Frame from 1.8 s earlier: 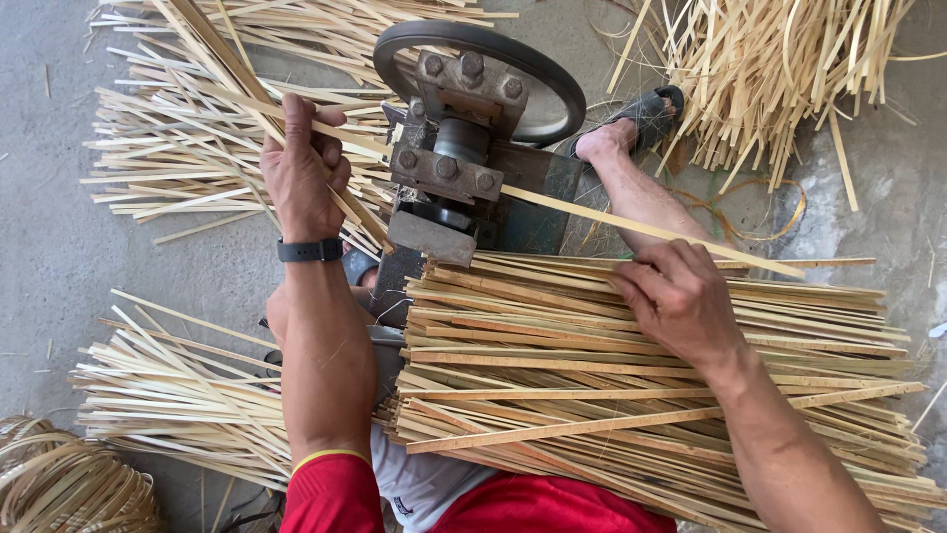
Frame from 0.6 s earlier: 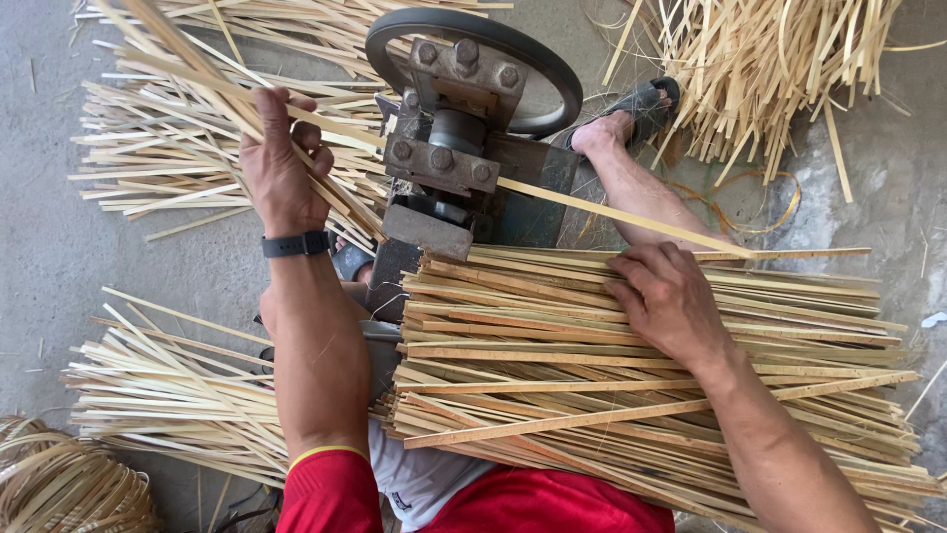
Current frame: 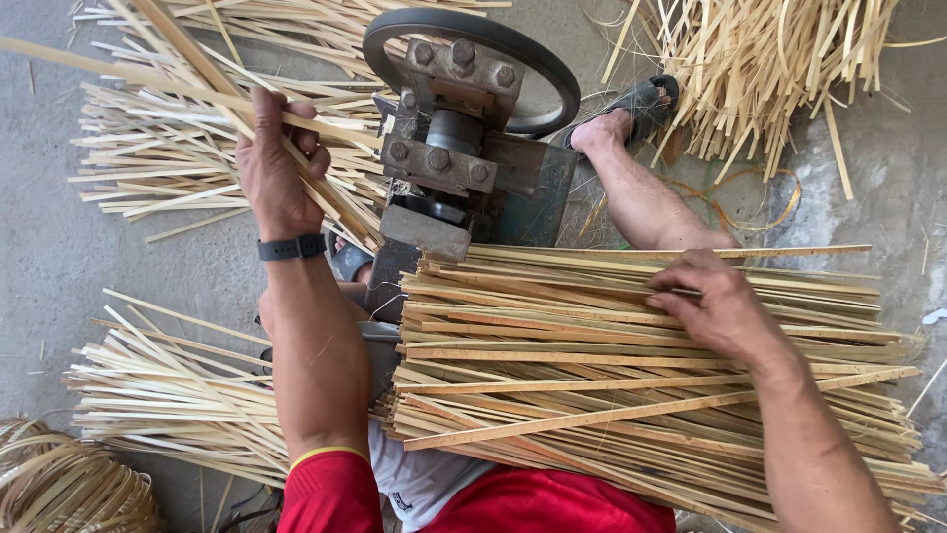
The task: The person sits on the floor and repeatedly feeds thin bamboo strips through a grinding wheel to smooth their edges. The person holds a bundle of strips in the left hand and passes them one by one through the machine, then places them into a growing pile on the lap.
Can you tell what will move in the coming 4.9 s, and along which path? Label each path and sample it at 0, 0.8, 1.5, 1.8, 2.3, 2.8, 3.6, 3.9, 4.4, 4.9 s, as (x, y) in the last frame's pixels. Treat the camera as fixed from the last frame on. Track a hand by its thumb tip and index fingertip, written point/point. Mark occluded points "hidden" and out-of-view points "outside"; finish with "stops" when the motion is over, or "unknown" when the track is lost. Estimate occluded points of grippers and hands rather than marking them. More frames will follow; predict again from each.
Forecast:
bundle of bamboo strips: (244, 111) (223, 72) (188, 67) (181, 74) (198, 87) (180, 99) (236, 84) (238, 86) (170, 101) (210, 62)
brown bamboo strip: hidden (506, 181) (31, 62) (36, 71) (127, 86) (156, 97) hidden hidden hidden hidden
thin bamboo strip: hidden hidden hidden hidden hidden (715, 271) (485, 180) (231, 92) hidden hidden
thin bamboo strip: hidden hidden hidden hidden hidden hidden hidden (715, 287) (722, 242) (310, 103)
left hand: (254, 94)/(278, 106) (285, 91)/(313, 110) (258, 93)/(287, 108) (252, 98)/(278, 108) (237, 101)/(267, 110) (207, 107)/(245, 113) (274, 92)/(290, 108) (274, 92)/(292, 106) (207, 105)/(243, 112) (287, 92)/(318, 101)
right hand: (651, 300)/(650, 283) (627, 294)/(629, 275) (653, 295)/(653, 288) (648, 310)/(651, 299) (653, 321)/(650, 301) (719, 282)/(709, 269) (607, 306)/(616, 283) (670, 290)/(670, 282) (682, 234)/(687, 229) (626, 327)/(630, 310)

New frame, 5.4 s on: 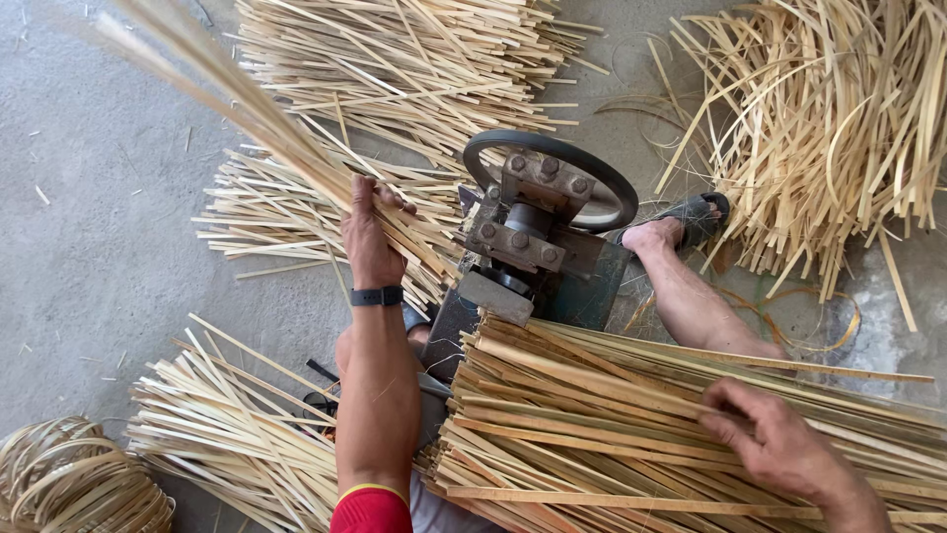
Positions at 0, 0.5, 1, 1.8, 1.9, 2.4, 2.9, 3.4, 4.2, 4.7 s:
bundle of bamboo strips: (289, 141) (316, 138) (349, 148) (295, 158) (300, 156) (354, 158) (295, 161) (340, 172) (363, 171) (356, 175)
thin bamboo strip: (718, 413) (778, 342) (639, 281) hidden hidden hidden hidden hidden hidden hidden
thin bamboo strip: hidden hidden hidden (766, 340) (734, 326) (366, 163) hidden hidden hidden hidden
thin bamboo strip: hidden hidden hidden hidden hidden hidden hidden (737, 401) (555, 257) (300, 145)
left hand: (357, 178)/(376, 187) (365, 180)/(381, 181) (394, 179)/(404, 185) (349, 178)/(363, 185) (353, 179)/(366, 185) (401, 174)/(414, 182) (350, 177)/(362, 184) (364, 178)/(376, 184) (395, 177)/(403, 183) (384, 175)/(394, 184)
right hand: (703, 421)/(697, 409) (783, 359)/(787, 350) (648, 366)/(653, 343) (718, 330)/(716, 319) (677, 328)/(675, 314) (661, 403)/(665, 395) (688, 421)/(687, 399) (731, 409)/(731, 399) (673, 370)/(677, 352) (726, 397)/(719, 390)

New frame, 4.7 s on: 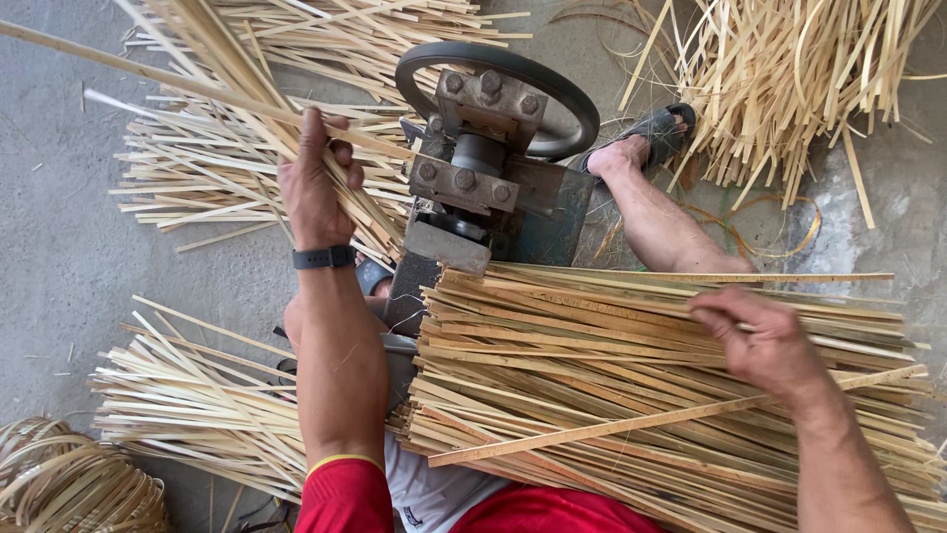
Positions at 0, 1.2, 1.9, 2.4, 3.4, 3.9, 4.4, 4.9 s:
bundle of bamboo strips: (274, 118) (296, 123) (258, 121) (293, 119) (273, 105) (221, 90) (254, 87) (268, 106)
thin bamboo strip: (703, 308) (203, 90) hidden hidden hidden hidden hidden hidden
thin bamboo strip: hidden hidden (733, 261) (314, 129) hidden hidden hidden hidden
thin bamboo strip: hidden hidden hidden hidden (344, 139) (107, 72) hidden hidden
thin bamboo strip: hidden hidden hidden hidden hidden (746, 278) (618, 230) (166, 68)
left hand: (307, 115)/(322, 126) (329, 117)/(326, 114) (299, 123)/(297, 112) (329, 119)/(328, 117) (327, 116)/(337, 123) (284, 116)/(306, 129) (323, 121)/(326, 121) (330, 115)/(337, 122)
right hand: (696, 317)/(689, 310) (660, 323)/(660, 287) (687, 255)/(685, 241) (652, 306)/(653, 301) (636, 300)/(637, 287) (689, 272)/(687, 267) (601, 257)/(605, 244) (639, 303)/(641, 287)

